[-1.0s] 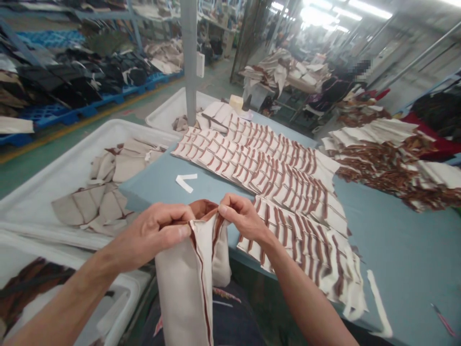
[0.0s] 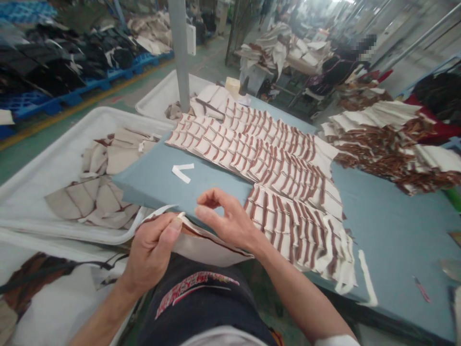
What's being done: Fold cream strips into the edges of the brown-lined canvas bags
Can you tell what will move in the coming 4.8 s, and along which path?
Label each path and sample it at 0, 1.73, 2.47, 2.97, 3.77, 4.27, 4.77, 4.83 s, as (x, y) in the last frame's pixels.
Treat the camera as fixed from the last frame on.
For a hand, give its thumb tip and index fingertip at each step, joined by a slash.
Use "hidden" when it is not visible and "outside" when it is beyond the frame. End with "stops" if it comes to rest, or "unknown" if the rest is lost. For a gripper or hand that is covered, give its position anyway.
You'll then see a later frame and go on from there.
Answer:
brown-lined canvas bag: (202, 244) (158, 260) (209, 239) (211, 245) (216, 256) (206, 255) (200, 254) (199, 255)
cream fabric strip: (181, 172) (184, 171) (215, 196) (226, 219) (229, 247) (223, 245) (210, 235) (211, 236)
left hand: (179, 219)/(178, 242) (155, 252)/(161, 264) (213, 223)/(208, 221) unknown
right hand: (192, 206)/(197, 210) (176, 176)/(180, 174) (216, 185)/(216, 192) (238, 211)/(234, 214) (227, 250)/(224, 245) (231, 225)/(222, 243) (208, 240)/(215, 243) (208, 242)/(216, 244)

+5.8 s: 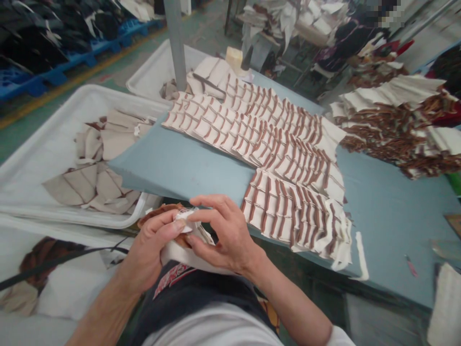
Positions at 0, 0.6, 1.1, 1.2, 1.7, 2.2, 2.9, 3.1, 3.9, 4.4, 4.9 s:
brown-lined canvas bag: (181, 242) (171, 239) (184, 238) (182, 237) (182, 237) (175, 219) (168, 225) (172, 228) (165, 222) (171, 224) (159, 228)
cream fabric strip: (187, 222) (180, 218) (209, 199) (204, 208) (204, 220) (194, 228) (186, 223) (185, 220) (193, 232) (187, 240) (182, 232)
left hand: (192, 225)/(191, 226) (189, 216)/(190, 222) (190, 230)/(201, 218) (192, 235)/(200, 217) (180, 237)/(183, 249) (179, 219)/(192, 219) (174, 218)/(189, 219) (179, 216)/(189, 222) (190, 226)/(190, 231) (176, 224)/(184, 230) (166, 212)/(173, 221)
right hand: (189, 235)/(183, 223) (189, 218)/(184, 220) (207, 192)/(207, 203) (204, 198)/(207, 210) (204, 212)/(207, 221) (191, 219)/(197, 229) (186, 211)/(191, 219) (188, 211)/(191, 218) (192, 206)/(196, 221) (183, 232)/(195, 236) (172, 249)/(190, 253)

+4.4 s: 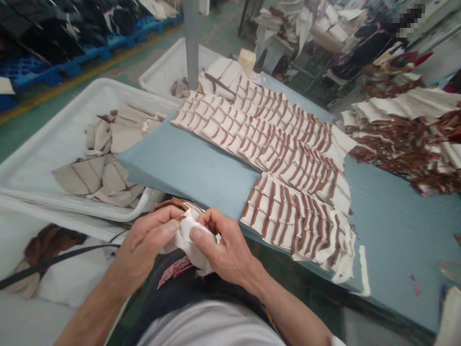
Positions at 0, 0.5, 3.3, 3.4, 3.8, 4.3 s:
brown-lined canvas bag: (176, 223) (166, 226) (190, 257) (190, 256) (186, 243) (179, 245)
cream fabric strip: (192, 240) (188, 232) (203, 272) (200, 278) (202, 286) (192, 307)
left hand: (181, 224)/(189, 230) (174, 211)/(178, 220) (190, 214)/(180, 243) (183, 223)/(173, 244) (172, 234)/(160, 264) (176, 259)/(166, 291)
right hand: (189, 232)/(199, 237) (178, 249)/(194, 253) (179, 236)/(201, 246) (177, 243)/(203, 249) (196, 255)/(198, 256) (182, 272)/(193, 278)

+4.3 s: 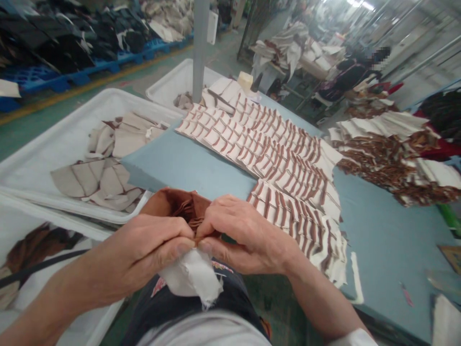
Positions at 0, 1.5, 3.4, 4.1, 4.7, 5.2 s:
brown-lined canvas bag: (184, 235) (170, 246) (138, 132) (138, 132) hidden hidden
cream fabric strip: (202, 275) (157, 321) hidden hidden hidden hidden
brown-lined canvas bag: (256, 192) (256, 192) (256, 192) (256, 192) (256, 192) (298, 200)
left hand: (188, 236)/(177, 266) (147, 318)/(121, 316) (136, 161)/(136, 164) (214, 207)/(212, 213) (247, 211)/(243, 210) (249, 207)/(244, 211)
right hand: (195, 243)/(203, 252) (151, 304)/(194, 269) (195, 245)/(201, 254) unknown

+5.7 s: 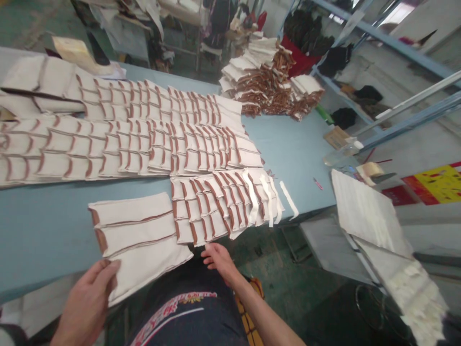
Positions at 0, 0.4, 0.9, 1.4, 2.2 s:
brown-lined canvas bag: (140, 242) (118, 262) (183, 269) (203, 289) (192, 320)
left hand: (124, 258)/(122, 268) (120, 265)/(129, 277) (161, 271)/(162, 271) (193, 296)/(201, 299) (200, 320)/(207, 328)
right hand: (203, 246)/(206, 247) (158, 281)/(152, 270) (203, 267)/(195, 266) (209, 313)/(210, 288) (194, 335)/(215, 304)

